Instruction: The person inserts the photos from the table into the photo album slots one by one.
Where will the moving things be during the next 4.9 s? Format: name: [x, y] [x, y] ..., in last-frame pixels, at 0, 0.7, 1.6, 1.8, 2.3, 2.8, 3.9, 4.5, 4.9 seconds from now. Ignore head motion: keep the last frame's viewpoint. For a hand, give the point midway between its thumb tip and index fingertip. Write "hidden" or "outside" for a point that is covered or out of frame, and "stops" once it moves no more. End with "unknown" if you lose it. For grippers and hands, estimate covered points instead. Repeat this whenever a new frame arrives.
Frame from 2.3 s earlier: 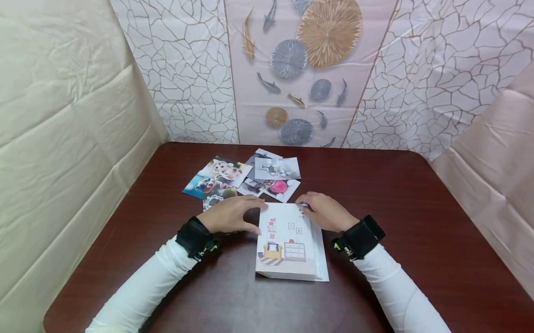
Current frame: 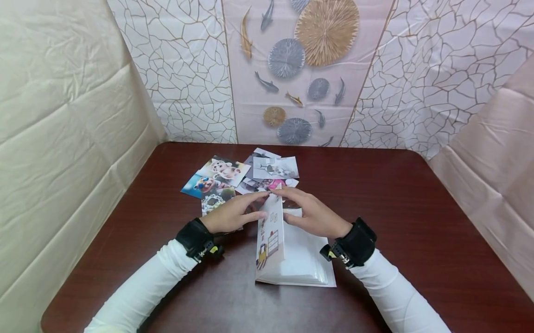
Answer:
white photo album: [288, 246] [287, 247] [276, 246] [274, 246] [268, 245] [267, 244] [274, 248] stops
left hand: [274, 202] [269, 195] [254, 186] [250, 186] [241, 186] [236, 191] [240, 210] [239, 211] [225, 193]
right hand: [283, 203] [273, 212] [278, 224] [280, 225] [282, 225] [283, 225] [289, 223] unknown

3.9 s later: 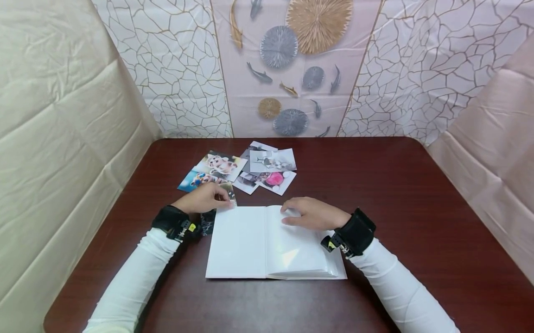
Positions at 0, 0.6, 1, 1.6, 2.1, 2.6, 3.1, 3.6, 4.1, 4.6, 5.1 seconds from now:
green succulent photo: [217, 208] [217, 208] [217, 208] [217, 204] [219, 208] [217, 198] [212, 188] [214, 176] [224, 184] [240, 182] [253, 184]
left hand: [237, 205] [236, 207] [222, 189] [217, 191] [218, 191] [215, 180] [204, 166] [198, 163] [212, 168] [223, 174] [231, 176]

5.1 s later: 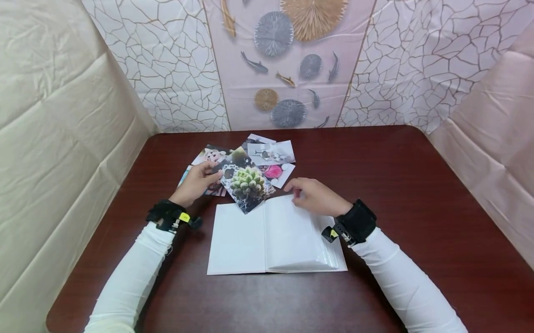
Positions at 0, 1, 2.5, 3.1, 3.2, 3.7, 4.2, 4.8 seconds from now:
green succulent photo: [245, 181] [252, 181] [272, 169] [278, 168] stops
left hand: [228, 171] [235, 175] [260, 163] [267, 161] [267, 161] [266, 161] [267, 163] [268, 154]
right hand: [295, 196] [294, 194] [295, 179] [297, 174] [297, 175] [295, 184] stops

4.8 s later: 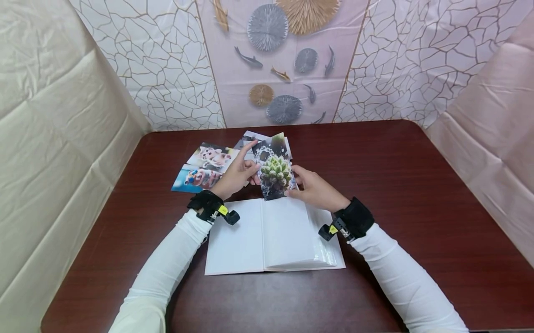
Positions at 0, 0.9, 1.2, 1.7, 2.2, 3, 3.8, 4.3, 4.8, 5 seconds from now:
green succulent photo: [275, 168] [276, 175] [277, 176] [278, 179] [279, 184] [281, 191] [282, 196] [283, 200] [283, 203] [283, 205]
left hand: [263, 152] [266, 157] [266, 158] [267, 160] [268, 162] [270, 168] [272, 172] [274, 175] stops

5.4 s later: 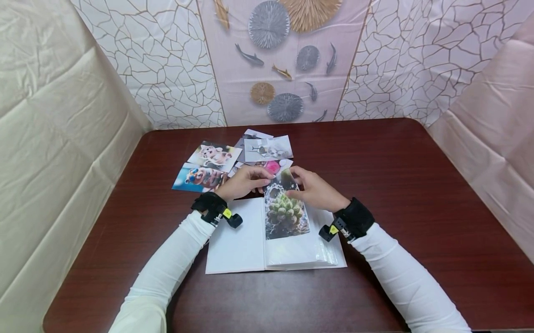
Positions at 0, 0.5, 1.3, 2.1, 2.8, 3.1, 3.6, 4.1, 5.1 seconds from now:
green succulent photo: [285, 206] [285, 210] [286, 217] [287, 223] [288, 228] [288, 228] [287, 227] [286, 226] [283, 224]
left hand: [277, 180] [278, 184] [279, 188] [281, 192] [284, 194] [283, 192] [283, 191] [280, 192] [278, 193]

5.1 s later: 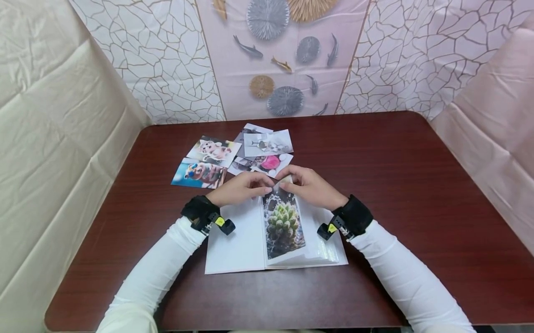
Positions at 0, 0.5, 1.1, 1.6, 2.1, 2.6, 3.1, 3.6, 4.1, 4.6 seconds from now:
green succulent photo: [283, 220] [270, 221] hidden hidden hidden hidden hidden hidden hidden hidden
left hand: [277, 188] [268, 184] [254, 178] [246, 189] [244, 199] [238, 196] [237, 196] [238, 197] [238, 193] [236, 193]
right hand: [283, 183] [278, 181] [284, 188] [284, 191] [285, 181] [289, 157] [293, 152] [288, 153] [290, 151] [284, 150]

